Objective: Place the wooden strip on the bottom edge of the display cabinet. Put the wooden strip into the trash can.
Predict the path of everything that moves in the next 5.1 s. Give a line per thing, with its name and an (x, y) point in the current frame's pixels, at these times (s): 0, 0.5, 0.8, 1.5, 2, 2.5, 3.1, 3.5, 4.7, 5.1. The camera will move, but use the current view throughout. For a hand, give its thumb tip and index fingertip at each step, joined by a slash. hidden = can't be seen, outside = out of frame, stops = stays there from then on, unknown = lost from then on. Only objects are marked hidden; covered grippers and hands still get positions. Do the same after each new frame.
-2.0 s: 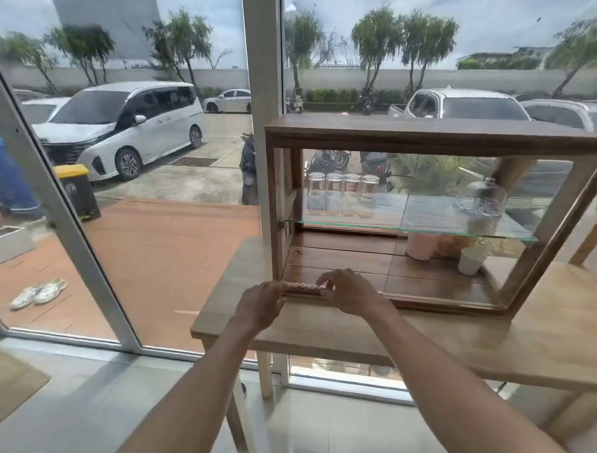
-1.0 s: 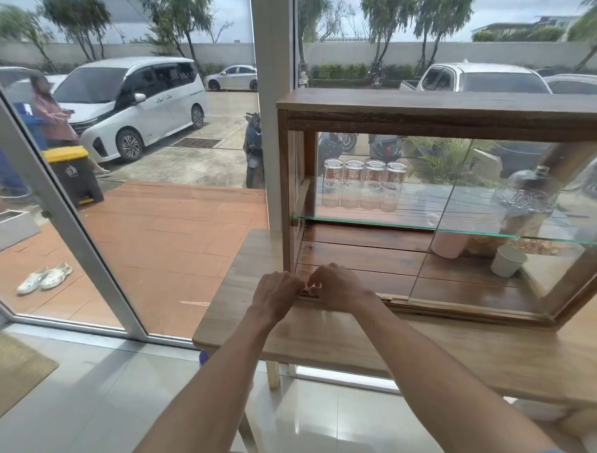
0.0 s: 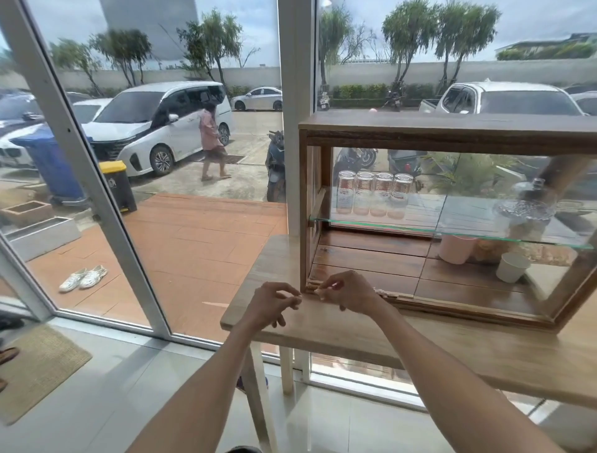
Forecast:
small pale debris bits: (313, 292) (263, 358) (226, 421) outside hidden hidden hidden hidden hidden hidden
small pale debris bits: hidden (342, 289) (342, 289) (342, 289) (342, 289) (342, 289) (342, 289) (344, 289) (333, 281) (281, 299)
left hand: (300, 299)/(298, 298) (244, 368)/(241, 367) (209, 424)/(208, 424) outside/(197, 442) (230, 344)/(229, 344) (321, 300)/(322, 295) (335, 285)/(334, 273) (339, 289)/(340, 282) (325, 285)/(327, 281) (271, 298)/(270, 294)
right hand: (320, 293)/(320, 293) (268, 362)/(269, 359) (230, 424)/(234, 425) (230, 447)/(230, 443) (258, 372)/(259, 362) (359, 306)/(355, 300) (356, 287)/(350, 275) (356, 288)/(350, 281) (339, 284)/(337, 282) (285, 303)/(288, 302)

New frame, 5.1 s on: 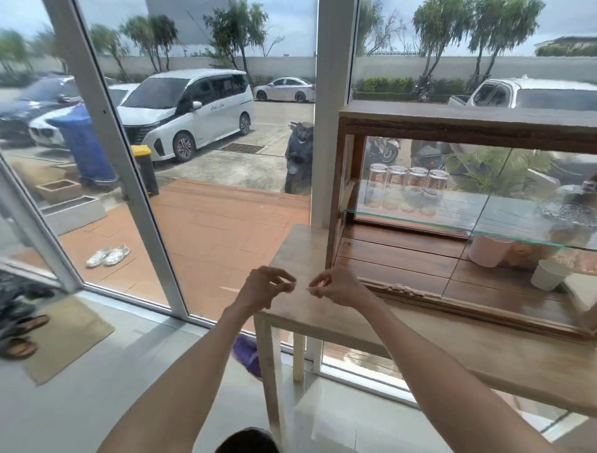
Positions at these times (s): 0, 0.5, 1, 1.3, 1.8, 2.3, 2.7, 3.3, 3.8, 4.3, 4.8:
small pale debris bits: (307, 288) (213, 373) (229, 423) outside hidden hidden hidden hidden hidden hidden hidden
left hand: (296, 286)/(295, 282) (201, 377)/(201, 373) (217, 426)/(218, 420) (221, 414)/(219, 411) (281, 316)/(279, 316) (367, 288)/(365, 286) (385, 286)/(383, 278) (389, 284)/(391, 281) (389, 284)/(391, 282) (389, 284)/(391, 282) (394, 300)/(397, 297)
right hand: (309, 292)/(312, 291) (222, 376)/(227, 375) (234, 420)/(237, 415) (239, 413)/(241, 405) (280, 322)/(284, 311) (404, 291)/(400, 280) (405, 288)/(398, 278) (400, 287)/(396, 283) stops

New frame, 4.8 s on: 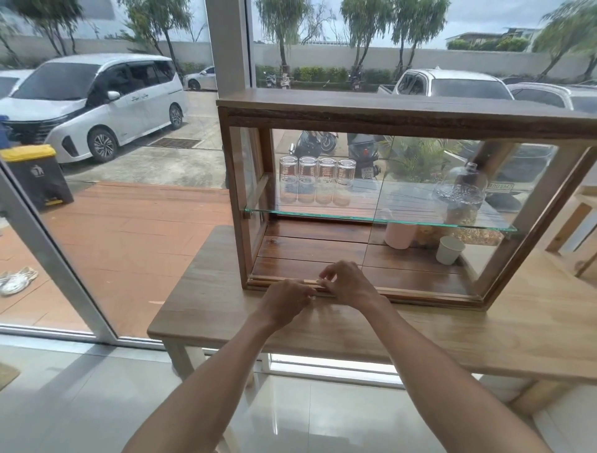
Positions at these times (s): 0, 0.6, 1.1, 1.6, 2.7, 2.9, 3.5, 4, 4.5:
small pale debris bits: (318, 283) (319, 282) (309, 285) (228, 325) outside outside hidden hidden hidden
left hand: (313, 297)/(316, 293) (311, 301)/(315, 301) (295, 308)/(297, 308) (201, 332)/(201, 330) outside outside (168, 344)/(169, 344) (302, 293)/(303, 293) (311, 301)/(308, 290)
right hand: (320, 280)/(319, 281) (319, 279)/(317, 278) (312, 283)/(310, 281) (233, 330)/(231, 326) outside outside (190, 373)/(186, 364) (339, 291)/(334, 279) (337, 284)/(332, 280)

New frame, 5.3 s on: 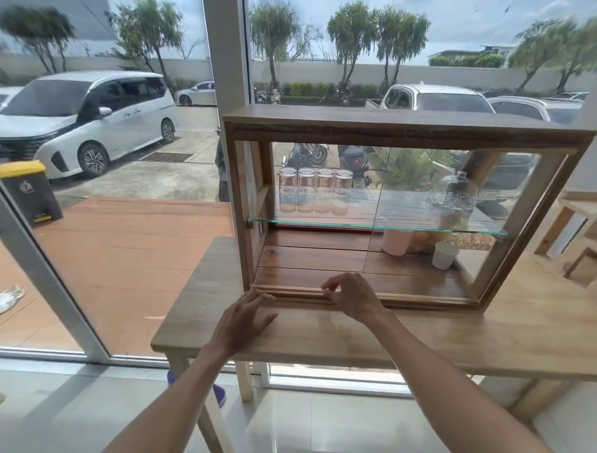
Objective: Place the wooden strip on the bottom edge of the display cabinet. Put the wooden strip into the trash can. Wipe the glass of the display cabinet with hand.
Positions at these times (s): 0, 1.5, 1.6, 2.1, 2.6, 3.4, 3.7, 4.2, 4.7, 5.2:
small pale debris bits: (326, 290) (148, 417) (146, 441) outside hidden hidden hidden hidden hidden hidden
sliding glass cabinet door: (438, 226) (438, 226) (438, 226) (438, 226) (438, 226) (438, 226) (438, 226) (438, 226) (439, 225) (424, 223)
left hand: (276, 315)/(274, 300) (124, 433)/(120, 434) outside outside (152, 405)/(148, 412) (280, 308)/(274, 311) (289, 328)/(287, 323) (288, 332)/(283, 307) stops
right hand: (325, 291)/(322, 290) (151, 420)/(149, 419) (150, 440)/(150, 440) outside (185, 422)/(185, 409) (351, 278)/(348, 266) (395, 256)/(397, 231) (422, 232)/(445, 196) (410, 242)/(440, 200) (382, 243)/(404, 204)

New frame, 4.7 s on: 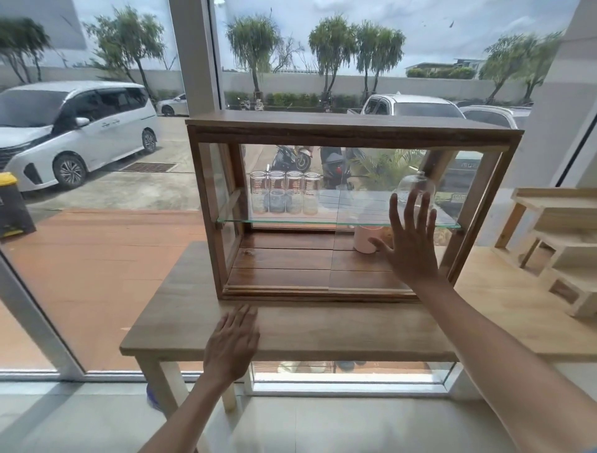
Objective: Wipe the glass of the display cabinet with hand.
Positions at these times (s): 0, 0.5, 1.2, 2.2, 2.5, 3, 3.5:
sliding glass cabinet door: (399, 221) (385, 220) (359, 220) (335, 219) (307, 219) (285, 219) (276, 219)
right hand: (371, 237)/(396, 197) (346, 239)/(364, 202) (320, 241)/(335, 203) (332, 265)/(343, 203) (305, 265)/(313, 202) (288, 265)/(295, 201) (281, 266)/(287, 202)

